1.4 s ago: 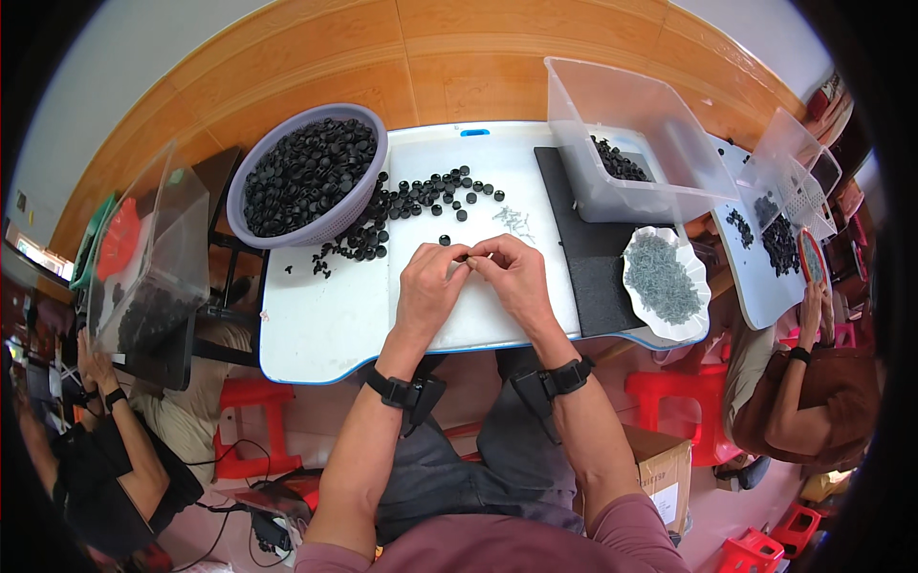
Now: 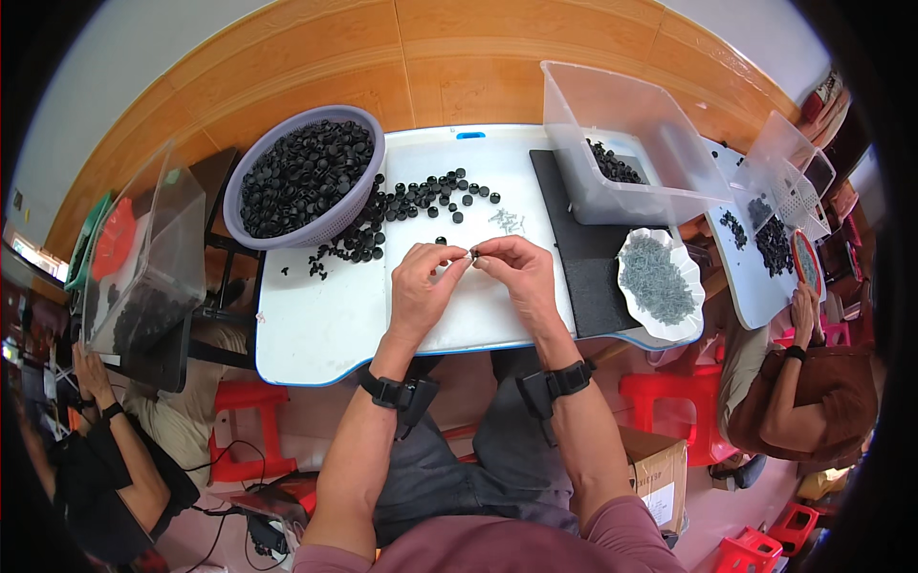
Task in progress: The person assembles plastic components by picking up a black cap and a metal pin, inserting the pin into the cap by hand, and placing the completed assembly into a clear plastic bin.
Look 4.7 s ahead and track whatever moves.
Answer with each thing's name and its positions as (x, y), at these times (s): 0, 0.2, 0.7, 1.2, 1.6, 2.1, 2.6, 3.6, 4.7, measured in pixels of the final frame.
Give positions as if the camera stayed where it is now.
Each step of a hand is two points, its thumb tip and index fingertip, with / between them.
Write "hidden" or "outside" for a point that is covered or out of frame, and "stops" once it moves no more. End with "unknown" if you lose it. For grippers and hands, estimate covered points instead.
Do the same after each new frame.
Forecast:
black round cap: (440, 254) (440, 254) (440, 254) (440, 254) (453, 260) (456, 266) stops
left hand: (465, 263)/(463, 252) (464, 264)/(462, 257) (463, 264)/(462, 257) (434, 272)/(422, 246) (457, 272)/(448, 254) (456, 276)/(450, 257) (457, 273)/(451, 254) (464, 273)/(456, 260) (463, 275)/(457, 264)

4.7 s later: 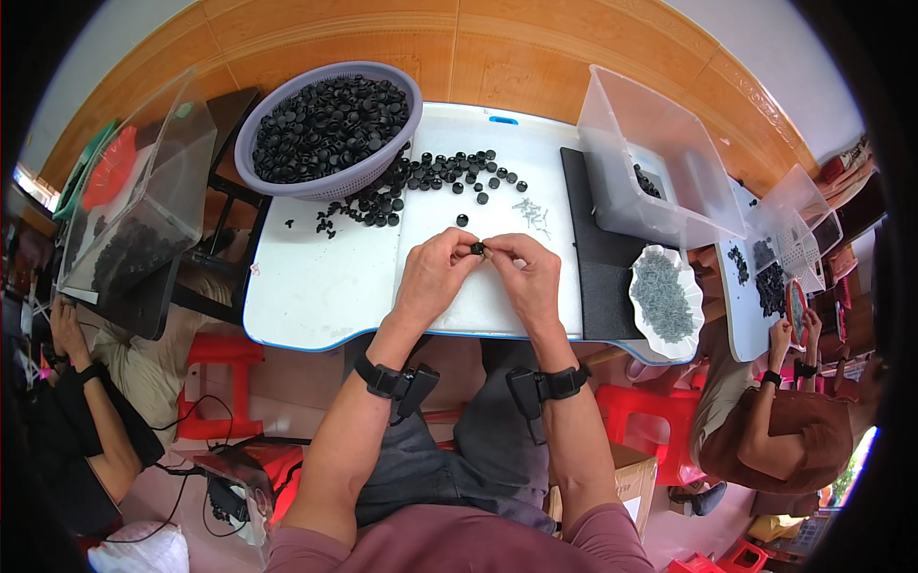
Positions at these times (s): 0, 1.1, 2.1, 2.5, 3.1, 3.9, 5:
left hand: (477, 257)/(472, 245) (473, 253)/(476, 246) (383, 128)/(379, 108) (497, 226)/(502, 210) (530, 211)/(530, 214) (517, 216)/(511, 216) (465, 186)/(476, 179)
right hand: (492, 250)/(489, 241) (481, 260)/(479, 240) (549, 229)/(551, 222) (566, 234)/(567, 227) (566, 235)/(565, 228) (536, 229)/(538, 223) (515, 233)/(517, 228)

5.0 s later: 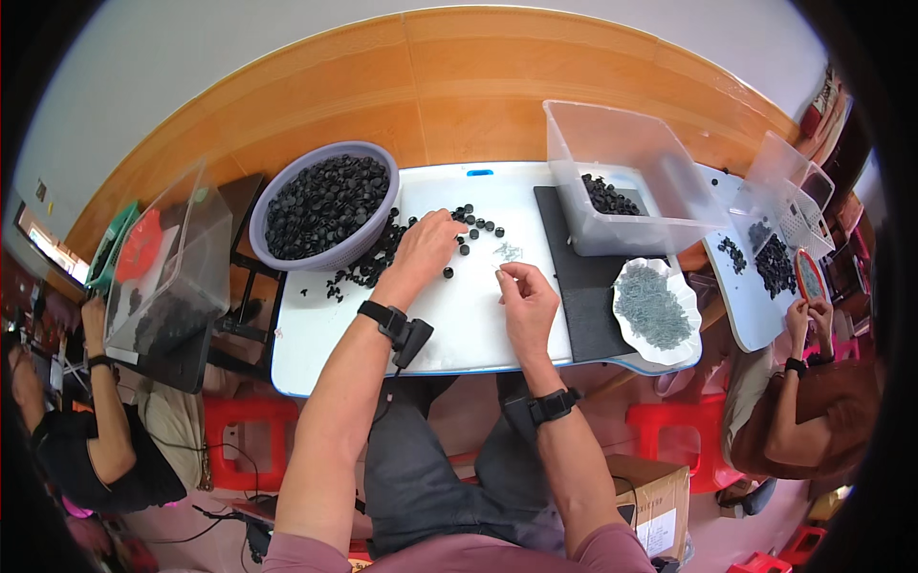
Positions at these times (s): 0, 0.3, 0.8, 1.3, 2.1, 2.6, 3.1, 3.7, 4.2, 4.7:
black round cap: (448, 272) (448, 272) (448, 272) (448, 272) (448, 272) (448, 272) hidden hidden (456, 274) (467, 287)
thin metal pin: (498, 268) (494, 270) (481, 278) (477, 282) (475, 283) (475, 283) (476, 282) (485, 280) (492, 278) (481, 283)
left hand: (452, 240)/(461, 232) (454, 240)/(459, 235) (466, 284)/(466, 272) (466, 289)/(466, 275) (468, 289)/(466, 278) (472, 293)/(470, 280) (468, 287)/(466, 276) (472, 292)/(472, 274) (457, 284)/(450, 269) (469, 294)/(464, 278)
right hand: (499, 275)/(501, 270) (496, 276)/(498, 271) (487, 280)/(487, 276) (484, 286)/(485, 281) (482, 285)/(482, 280) (480, 286)/(480, 285) (483, 286)/(480, 282) (484, 286)/(484, 277) (487, 282)/(487, 272) (480, 288)/(481, 277)

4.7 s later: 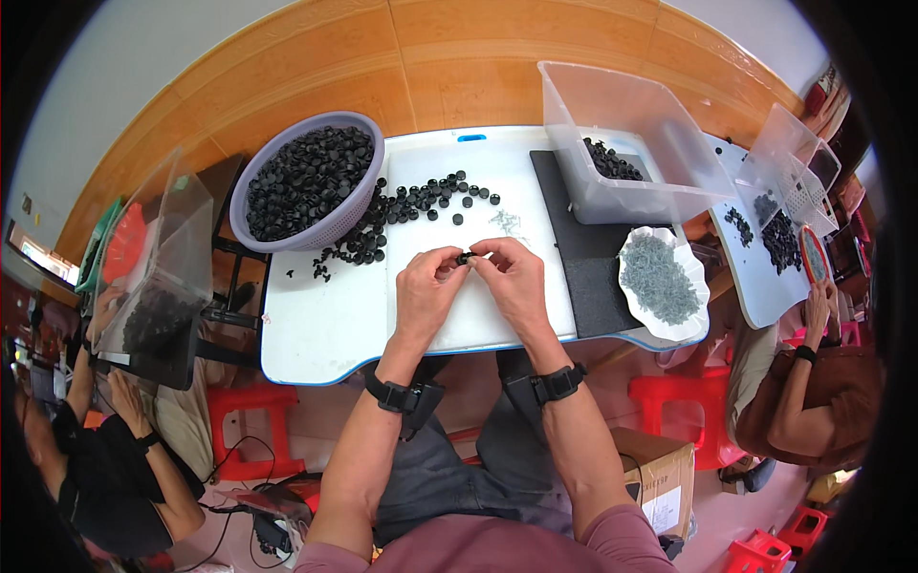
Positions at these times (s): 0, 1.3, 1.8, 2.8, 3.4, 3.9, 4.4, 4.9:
left hand: (465, 267)/(458, 250) (468, 272)/(461, 258) (468, 276)/(460, 262) (463, 269)/(463, 256) (430, 241)/(426, 226) (352, 175)/(350, 152) (398, 216)/(394, 181) (476, 302)/(462, 264)
right hand: (476, 260)/(476, 249) (481, 264)/(475, 256) (477, 266)/(472, 258) (483, 259)/(477, 243) (489, 264)/(483, 254) (483, 259)/(478, 247) (486, 259)/(480, 249) (475, 237)/(470, 229)

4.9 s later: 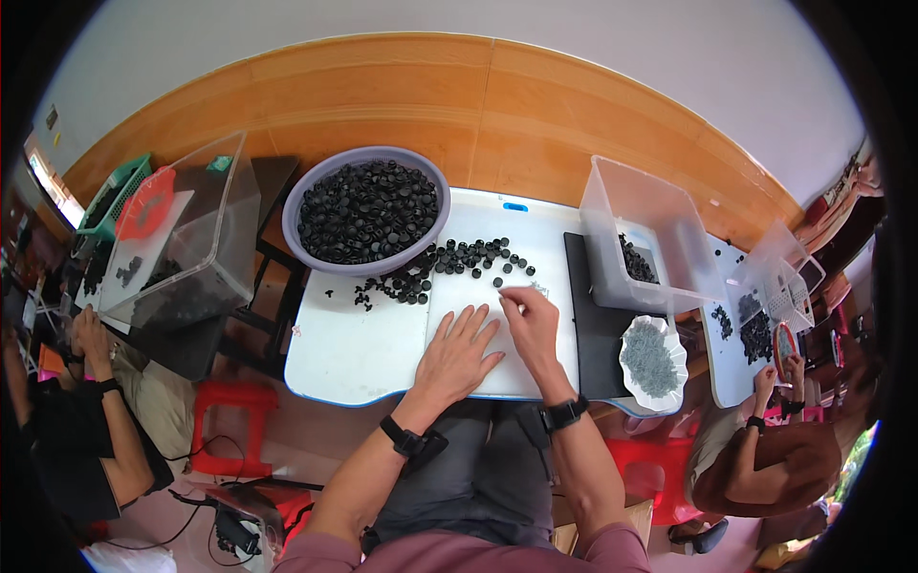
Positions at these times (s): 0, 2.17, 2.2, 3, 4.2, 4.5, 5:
thin metal pin: hidden (555, 310) (553, 307) (517, 310) (499, 320) stops
left hand: (500, 355)/(493, 320) (496, 333)/(495, 321) stops
right hand: (510, 299)/(507, 291) (567, 307)/(567, 305) (567, 304)/(566, 303) (524, 307)/(521, 303) (502, 323)/(499, 321) stops

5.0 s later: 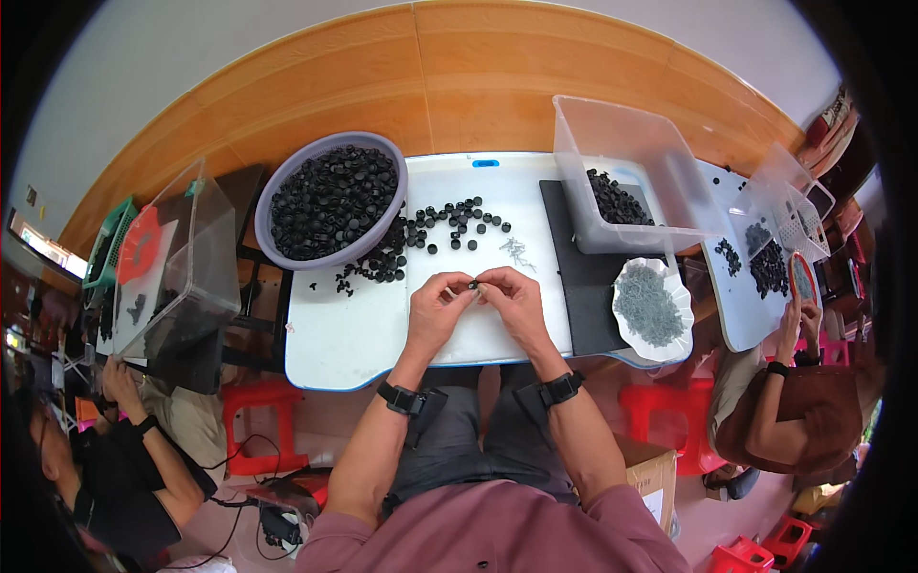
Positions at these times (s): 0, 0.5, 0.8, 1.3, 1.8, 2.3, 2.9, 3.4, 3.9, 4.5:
black round cap: (432, 249) (432, 249) (432, 249) (467, 280) (470, 287) stops
left hand: (473, 294)/(469, 281) (475, 296)/(472, 281) (435, 264)/(426, 241) (469, 288)/(460, 274) (473, 292)/(466, 278) (470, 292)/(464, 276) (473, 294)/(465, 280) stops

